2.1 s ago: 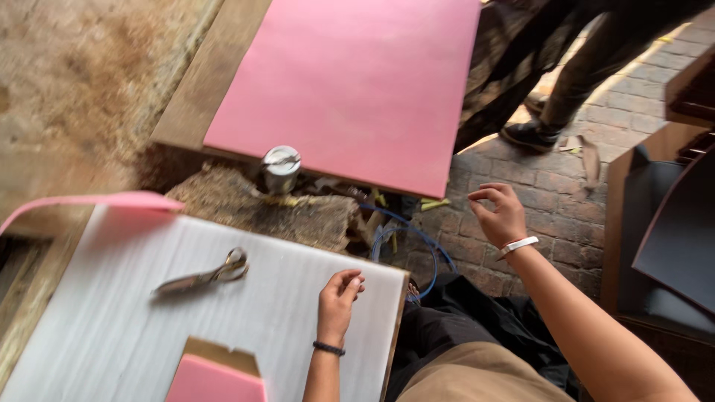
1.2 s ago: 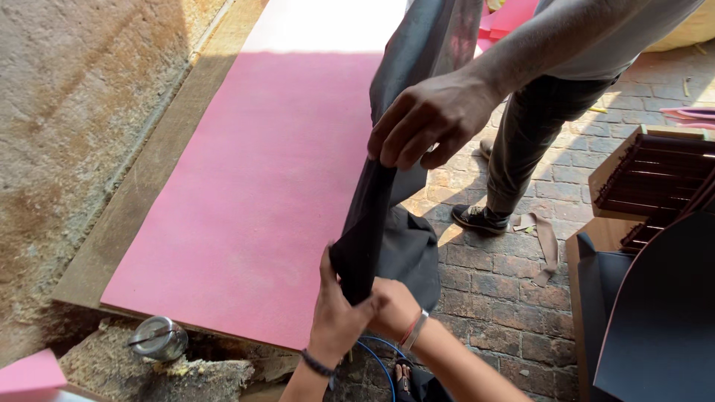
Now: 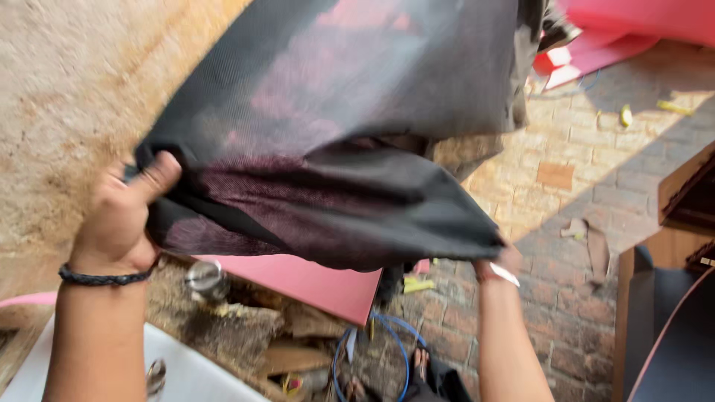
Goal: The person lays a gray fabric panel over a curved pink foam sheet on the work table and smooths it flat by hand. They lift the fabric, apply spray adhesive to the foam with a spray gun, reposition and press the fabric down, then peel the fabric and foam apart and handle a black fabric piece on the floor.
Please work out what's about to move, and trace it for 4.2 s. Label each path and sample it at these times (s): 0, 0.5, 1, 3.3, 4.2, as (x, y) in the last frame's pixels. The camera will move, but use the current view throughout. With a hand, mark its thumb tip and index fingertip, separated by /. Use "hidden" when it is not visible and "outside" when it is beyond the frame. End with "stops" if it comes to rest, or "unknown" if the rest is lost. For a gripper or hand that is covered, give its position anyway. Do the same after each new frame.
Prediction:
dark gray fabric panel: (346, 123) (483, 122) (357, 118) (331, 173) (318, 145)
left hand: (173, 170)/(183, 156) (242, 176)/(246, 179) (135, 146)/(142, 151) (184, 239)/(168, 230) (367, 236)/(340, 219)
right hand: (495, 228)/(483, 213) outside (549, 289)/(537, 279) (451, 337)/(447, 345) (369, 231)/(367, 219)

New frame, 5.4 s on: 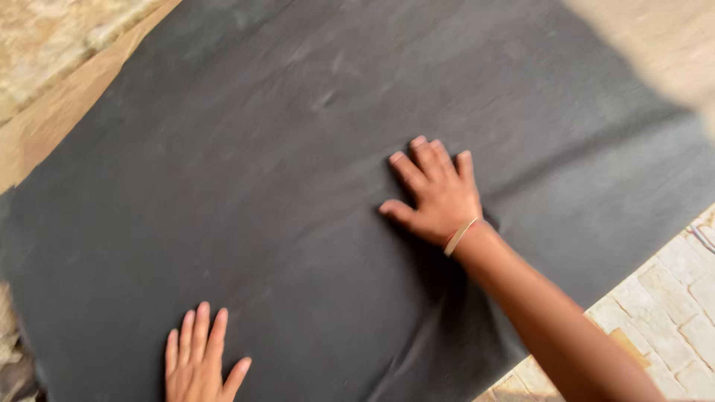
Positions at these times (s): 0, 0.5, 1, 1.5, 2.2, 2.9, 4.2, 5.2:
left hand: (247, 358)/(220, 311) (242, 364)/(214, 320) (454, 321)/(425, 271) (363, 49)/(329, 23) (341, 15)/outside (169, 126)/(125, 119) (216, 380)/(160, 391) outside
right hand: (388, 208)/(403, 156) (442, 317)/(440, 265) (462, 281)/(465, 229) (423, 16)/outside outside outside (278, 347)/(243, 325) (417, 358)/(388, 304)

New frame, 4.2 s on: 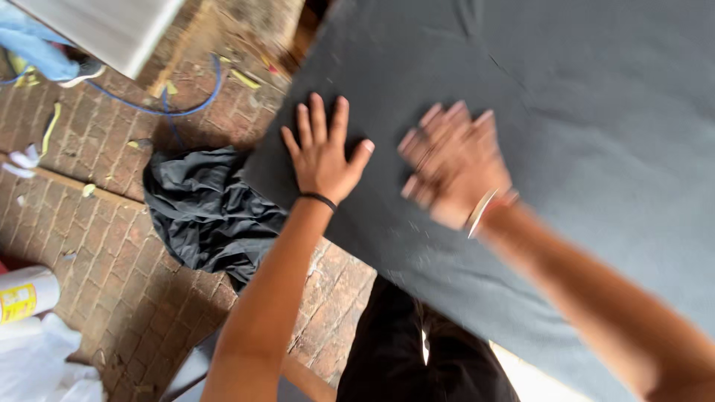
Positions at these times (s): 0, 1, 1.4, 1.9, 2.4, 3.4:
left hand: (366, 145)/(338, 101) (376, 322)/(380, 295) (161, 341)/(168, 330) (109, 332)/(130, 317) (123, 311)/(140, 298) (115, 130)/(135, 126)
right hand: (423, 190)/(422, 146) (451, 305)/(488, 266) (252, 279)/(251, 247) (218, 276)/(226, 242) (221, 138)/(231, 96) outside

